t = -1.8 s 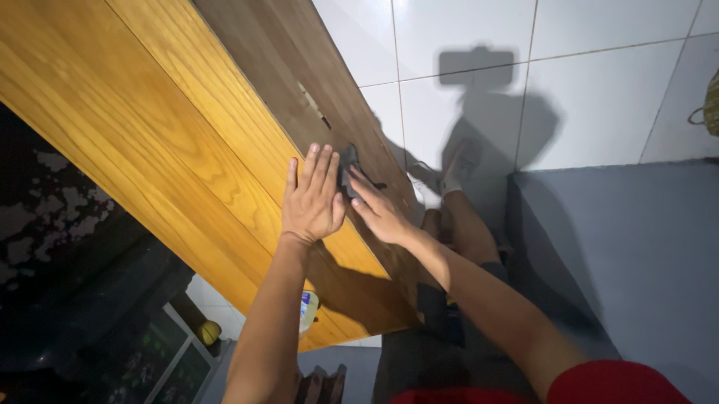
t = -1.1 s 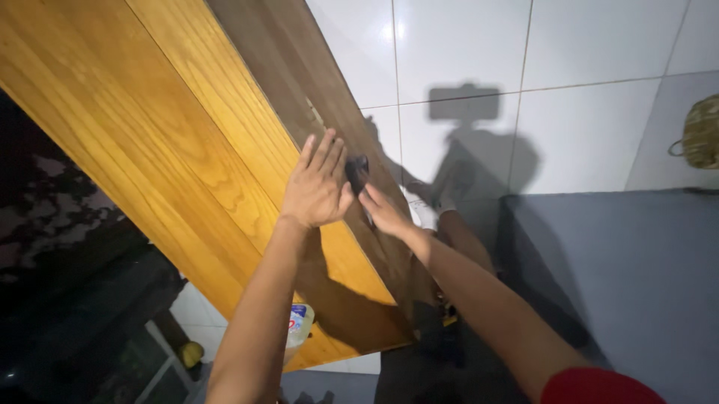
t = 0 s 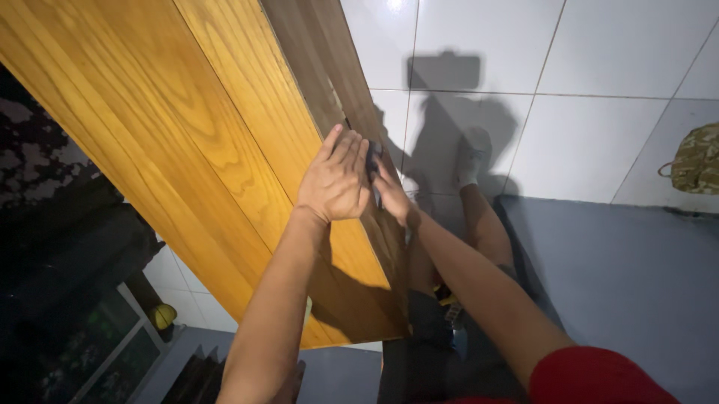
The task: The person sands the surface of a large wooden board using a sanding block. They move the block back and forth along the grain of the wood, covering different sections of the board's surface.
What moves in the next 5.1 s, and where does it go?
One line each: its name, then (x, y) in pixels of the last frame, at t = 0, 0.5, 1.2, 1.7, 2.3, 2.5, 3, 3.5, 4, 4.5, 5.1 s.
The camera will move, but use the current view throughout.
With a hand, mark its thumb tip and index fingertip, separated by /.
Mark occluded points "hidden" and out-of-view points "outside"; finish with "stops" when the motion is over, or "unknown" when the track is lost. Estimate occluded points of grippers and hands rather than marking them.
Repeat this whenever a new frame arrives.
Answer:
dark grey sanding pad: (373, 164) (365, 197) (370, 157) (363, 163) (366, 126) (374, 152) (378, 215) (361, 111) (378, 153) (363, 131) (374, 138)
left hand: (365, 187)/(360, 139) (360, 188)/(358, 141) (357, 189)/(357, 140) (363, 182)/(353, 137) (373, 166)/(364, 137) (376, 166)/(362, 143) (378, 163)/(366, 137) (382, 166)/(368, 134) (380, 161)/(368, 136) (374, 163)/(363, 133) (377, 170)/(365, 138)
right hand: (372, 171)/(371, 152) (366, 195)/(359, 171) (371, 165)/(372, 150) (363, 192)/(362, 165) (368, 146)/(369, 124) (374, 165)/(376, 145) (375, 199)/(370, 183) (358, 138)/(358, 120) (379, 170)/(381, 150) (365, 162)/(367, 140) (368, 152)/(371, 137)

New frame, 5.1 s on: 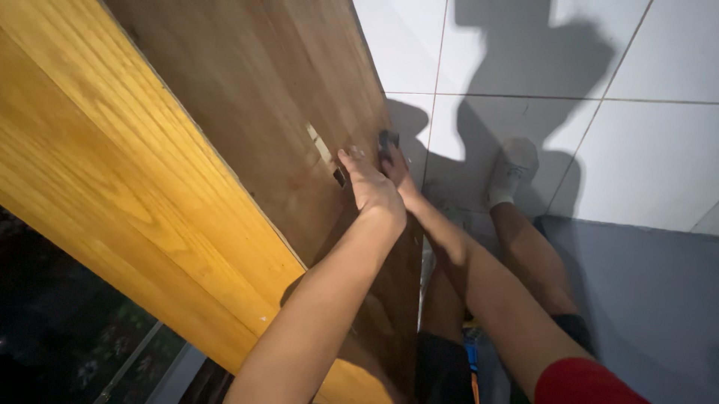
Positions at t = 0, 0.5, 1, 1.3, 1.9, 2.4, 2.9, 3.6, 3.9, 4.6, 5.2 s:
dark grey sanding pad: (388, 147) (383, 172) (370, 116) (387, 149) (370, 152) (376, 109) (389, 157) (345, 157) (344, 126) (353, 193) (307, 150)
left hand: (381, 205)/(369, 164) (379, 213)/(368, 171) (378, 209)/(367, 173) (378, 205)/(366, 173) (379, 197)/(363, 163) (377, 202)/(364, 171) (373, 204)/(364, 170) (342, 220)/(333, 177) (337, 212)/(324, 176) (332, 226)/(325, 187) (332, 247)/(317, 187)
right hand: (380, 164)/(385, 146) (376, 217)/(381, 190) (372, 140)/(375, 119) (384, 160)/(389, 145) (366, 194)/(368, 169) (375, 128)/(378, 111) (383, 167)/(391, 150) (344, 206)/(350, 166) (349, 162)/(352, 132) (351, 241)/(349, 207) (313, 231)/(310, 195)

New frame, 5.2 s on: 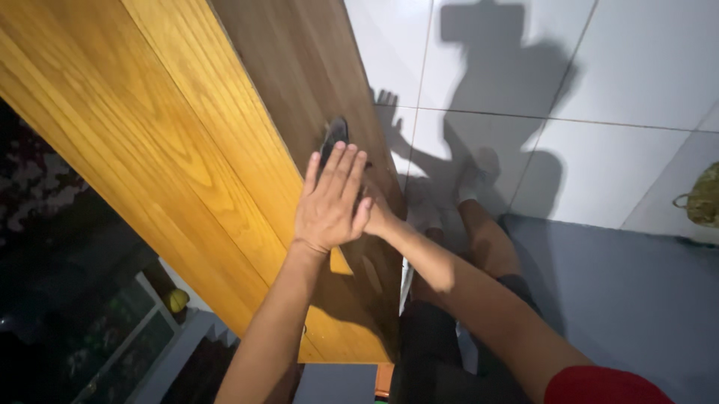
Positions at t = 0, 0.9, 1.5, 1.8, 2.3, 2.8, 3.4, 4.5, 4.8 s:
dark grey sanding pad: (336, 136) (323, 139) (336, 167) (315, 132) (334, 141) (320, 137) (325, 126) (318, 118) (323, 146)
left hand: (367, 198)/(359, 153) (332, 181)/(302, 141) (334, 181)/(307, 137) (334, 181)/(306, 137) (334, 181)/(305, 136) (334, 182)/(306, 137) (332, 183)/(303, 140) (333, 187)/(304, 144) (334, 185)/(300, 145)
right hand: (337, 202)/(335, 172) (327, 185)/(327, 148) (341, 219)/(339, 186) (322, 194)/(319, 152) (339, 176)/(338, 143) (325, 201)/(320, 161) (326, 163)/(326, 124) (321, 152)/(321, 114) (325, 195)/(323, 154)

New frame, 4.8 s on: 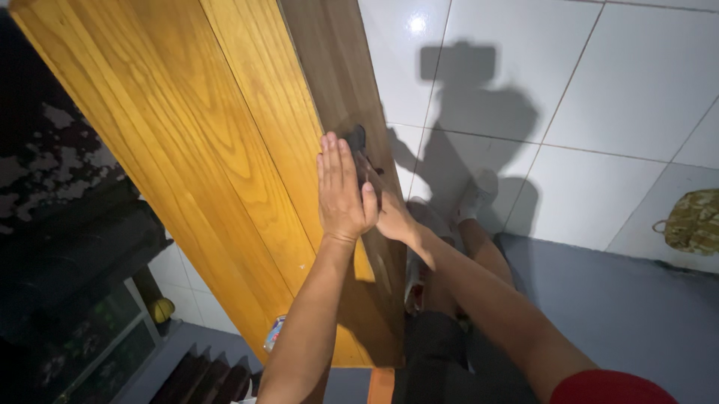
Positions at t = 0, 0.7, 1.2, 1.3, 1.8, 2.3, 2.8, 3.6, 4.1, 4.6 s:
dark grey sanding pad: (355, 145) (336, 92) (353, 137) (349, 134) (327, 87) (350, 122) (330, 96) (355, 155) (332, 78) (359, 140)
left hand: (366, 181)/(338, 141) (370, 185)/(343, 144) (371, 185)/(343, 143) (373, 186)/(342, 145) (379, 192)/(346, 147) (375, 184)/(345, 141) (338, 133)/(311, 92) (324, 117)/(302, 70) (333, 128)/(309, 82) (331, 129)/(309, 81)
right hand: (354, 191)/(354, 152) (344, 129)/(341, 90) (347, 193)/(349, 148) (346, 194)/(348, 149) (334, 119)/(333, 82) (356, 176)/(350, 139) (338, 144)/(332, 102) (361, 167)/(355, 143) (346, 88)/(341, 67) (364, 148)/(365, 127)

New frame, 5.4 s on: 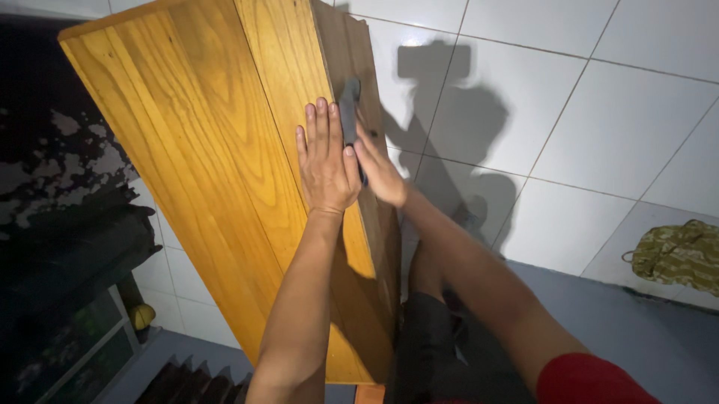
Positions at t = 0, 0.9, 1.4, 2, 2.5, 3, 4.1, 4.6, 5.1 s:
dark grey sanding pad: (349, 119) (358, 128) (352, 100) (354, 142) (354, 89) (358, 141) (355, 127) (348, 67) (358, 131)
left hand: (347, 148)/(330, 107) (362, 151)/(335, 105) (354, 157)/(331, 113) (346, 137)/(331, 96) (352, 142)/(335, 95) (353, 144)/(333, 96) (354, 147)/(335, 102) stops
right hand: (359, 146)/(355, 117) (369, 149)/(361, 131) (363, 105)/(355, 88) (365, 152)/(351, 128) (368, 96)/(361, 81) (373, 148)/(357, 126) (367, 132)/(348, 108) (367, 67)/(350, 51) (373, 128)/(354, 112)

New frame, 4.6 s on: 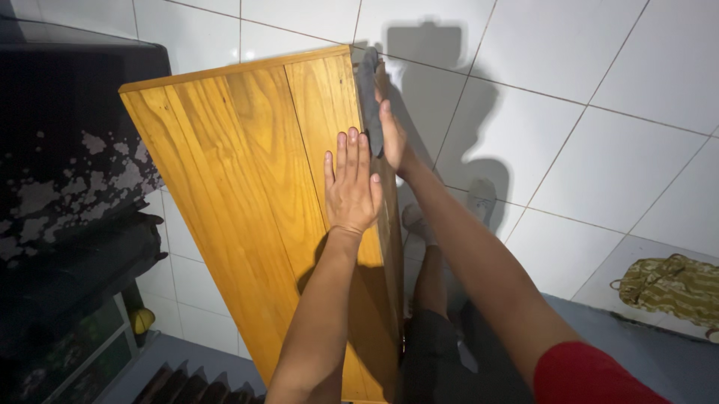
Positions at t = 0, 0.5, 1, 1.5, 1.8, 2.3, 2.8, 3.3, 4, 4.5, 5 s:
dark grey sanding pad: (368, 101) (377, 158) (367, 94) (376, 150) (371, 116) (379, 109) (377, 154) (378, 111) (381, 164) (374, 117) (382, 148)
right hand: (387, 103)/(370, 86) (391, 157)/(372, 140) (389, 96)/(366, 79) (391, 153)/(371, 135) (389, 121)/(373, 107) (391, 104)/(379, 99) (391, 155)/(371, 138) (389, 104)/(370, 100) (391, 163)/(375, 148) (388, 116)/(376, 110) (387, 142)/(369, 144)

